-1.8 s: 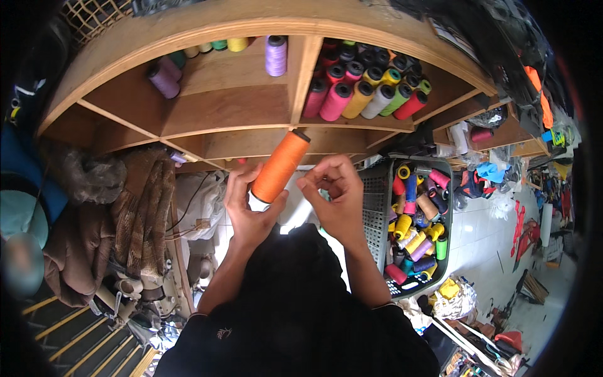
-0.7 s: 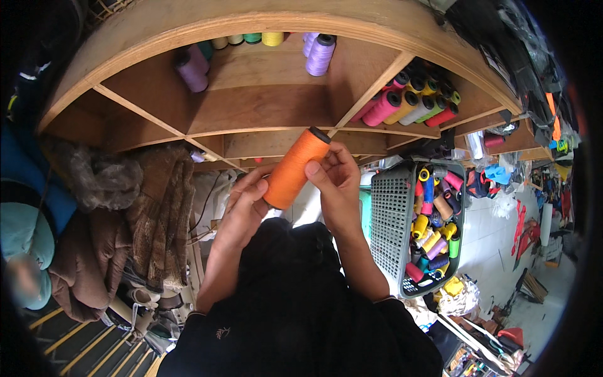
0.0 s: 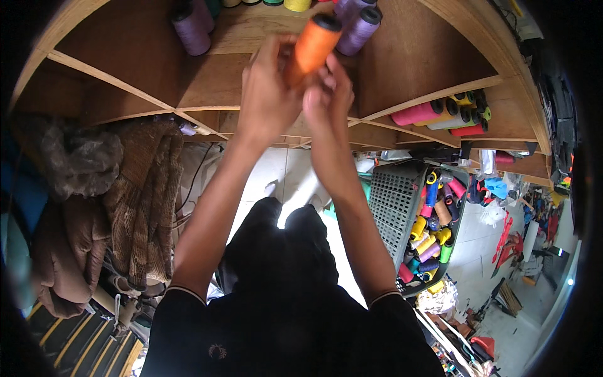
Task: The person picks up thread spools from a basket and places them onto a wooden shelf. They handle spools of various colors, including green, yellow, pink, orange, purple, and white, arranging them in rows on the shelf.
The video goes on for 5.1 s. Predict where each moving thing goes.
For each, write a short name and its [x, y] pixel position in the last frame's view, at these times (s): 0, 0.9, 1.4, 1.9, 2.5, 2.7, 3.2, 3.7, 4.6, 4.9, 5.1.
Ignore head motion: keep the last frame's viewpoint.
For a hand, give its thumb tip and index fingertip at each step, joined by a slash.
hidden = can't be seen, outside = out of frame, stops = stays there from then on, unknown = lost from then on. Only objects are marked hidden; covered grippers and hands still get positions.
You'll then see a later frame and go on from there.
orange thread spool: [313, 49] [322, 1] outside [323, 1] [250, 12] [204, 39] [219, 8] [228, 1] [234, 0] [234, 0] hidden
left hand: [317, 74]/[298, 46] [322, 24]/[320, 4] [313, 26]/[315, 10] [298, 25]/[303, 8] [253, 57]/[241, 49] [224, 67]/[202, 60] [252, 31]/[240, 7] [249, 29]/[232, 9] [344, 167]/[362, 168] [369, 224]/[375, 201] [299, 203]/[295, 190]
right hand: [302, 92]/[331, 59] outside outside outside [261, 5]/[258, 8] [224, 35]/[213, 2] outside [241, 7]/outside [358, 194]/[354, 168] [398, 213]/[373, 198] [407, 225]/[400, 218]

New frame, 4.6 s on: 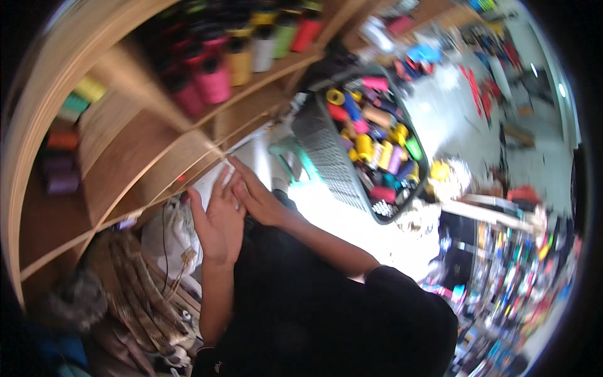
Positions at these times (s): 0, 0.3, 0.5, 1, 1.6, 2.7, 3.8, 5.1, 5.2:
orange thread spool: hidden hidden hidden hidden hidden hidden [323, 116] [280, 213] [248, 207]
left hand: [191, 187]/[227, 162] [294, 190]/[287, 165] [240, 208]/[232, 200] [221, 262]/[221, 265] [236, 264]/[238, 263] [235, 254]/[232, 255] [314, 143]/[312, 127] [260, 237]/[243, 204] [246, 235]/[222, 211]
right hand: [241, 185]/[232, 161] [313, 161]/[282, 164] [336, 162]/[328, 160] [319, 135]/[320, 134] [303, 129]/[300, 124] [328, 129]/[327, 127] [340, 144]/[339, 122] [239, 187]/[243, 181] [223, 189]/[234, 178]

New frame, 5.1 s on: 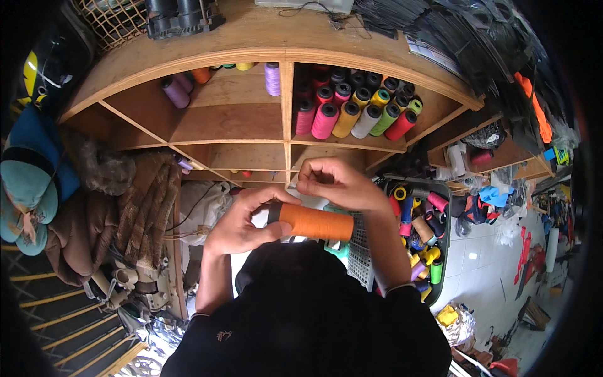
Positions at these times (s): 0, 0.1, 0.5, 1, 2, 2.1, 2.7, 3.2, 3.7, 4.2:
orange thread spool: [311, 222] [295, 205] [245, 162] [224, 150] [231, 152] [232, 151] [215, 115] [195, 75] stops
left hand: [288, 228]/[294, 200] [279, 222]/[278, 194] [246, 189]/[229, 165] [218, 177]/[211, 149] [204, 160]/[228, 162] [205, 161]/[226, 160] [204, 129]/[204, 123] [207, 85]/[196, 86] stops
right hand: [299, 189]/[303, 189] [289, 182]/[299, 182] [252, 176]/[260, 171] [232, 179]/[239, 180] [219, 178]/[232, 157] [221, 177]/[234, 157] [217, 135]/[225, 118] [208, 83]/[210, 78] [205, 83]/[208, 76] [208, 77]/[213, 68]

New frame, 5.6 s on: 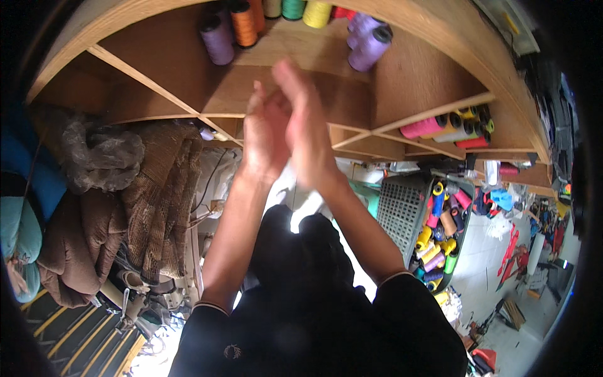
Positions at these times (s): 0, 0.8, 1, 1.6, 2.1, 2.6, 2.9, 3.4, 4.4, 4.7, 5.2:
pale yellow thread spool: [318, 13] [318, 13] [318, 13] [318, 13] [318, 13] [313, 13] [329, 80] [345, 210] [436, 241] stops
mauve thread spool: hidden [417, 217] [417, 217] [417, 217] [417, 217] [417, 217] [417, 217] [417, 217] [417, 217] [419, 208] [425, 240]
left hand: [255, 88]/[295, 79] [365, 236]/[376, 221] [309, 211]/[310, 193] [267, 239]/[265, 238] [298, 211]/[296, 210] [264, 203]/[262, 200] [245, 213]/[242, 208] [259, 193]/[258, 190] [306, 214]/[301, 211] [301, 222]/[297, 220] [294, 231]/[289, 230]
right hand: [283, 108]/[277, 70] [410, 241]/[392, 225] [404, 243]/[408, 239] [407, 222]/[416, 218] [426, 216]/[429, 213] [312, 18]/outside [309, 0]/outside [362, 218]/[376, 201] [425, 224]/[435, 223] [410, 208]/[417, 207] [419, 247]/[424, 243]

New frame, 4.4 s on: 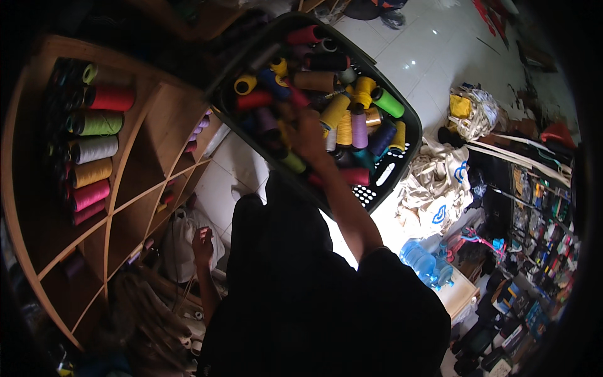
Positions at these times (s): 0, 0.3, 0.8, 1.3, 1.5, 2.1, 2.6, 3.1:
mauve thread spool: [268, 123] [265, 117] [301, 138] [344, 165] stops
left hand: [209, 229]/[208, 229] [213, 237]/[213, 237] [223, 241]/[224, 241] [227, 255]/[229, 253] [233, 249]/[234, 247] [235, 259]/[237, 259] [223, 255]/[227, 256] [230, 257]/[233, 256]
right hand: [288, 121]/[299, 105] [259, 128]/[270, 112] [311, 147]/[318, 132] [266, 123]/[269, 119] [271, 109]/[275, 109] [271, 109]/[275, 111] [263, 109]/[270, 111] [264, 119]/[269, 119]

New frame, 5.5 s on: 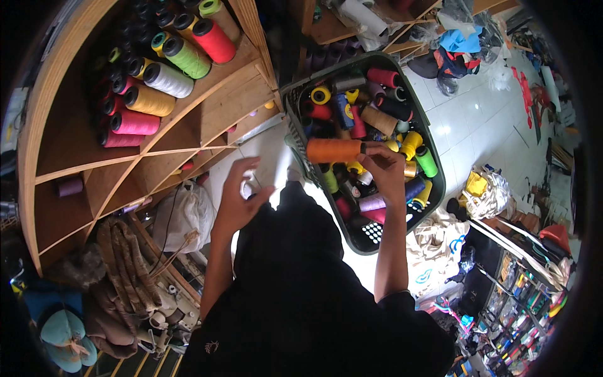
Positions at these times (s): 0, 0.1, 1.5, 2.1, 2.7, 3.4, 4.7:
orange thread spool: [335, 151] [321, 158] [170, 207] [95, 194] [104, 185] [131, 204] [107, 210]
left hand: [282, 183]/[269, 155] [295, 185]/[283, 151] [177, 224]/[154, 205] [87, 218]/[103, 191] [107, 204]/[100, 189] [140, 221]/[116, 202] [118, 214]/[107, 209]
right hand: [358, 160]/[360, 153] [352, 162]/[354, 153] [159, 152]/[168, 157] [234, 188]/[236, 191] [112, 202]/[114, 170] [77, 202]/[92, 195] [97, 198]/[116, 191]

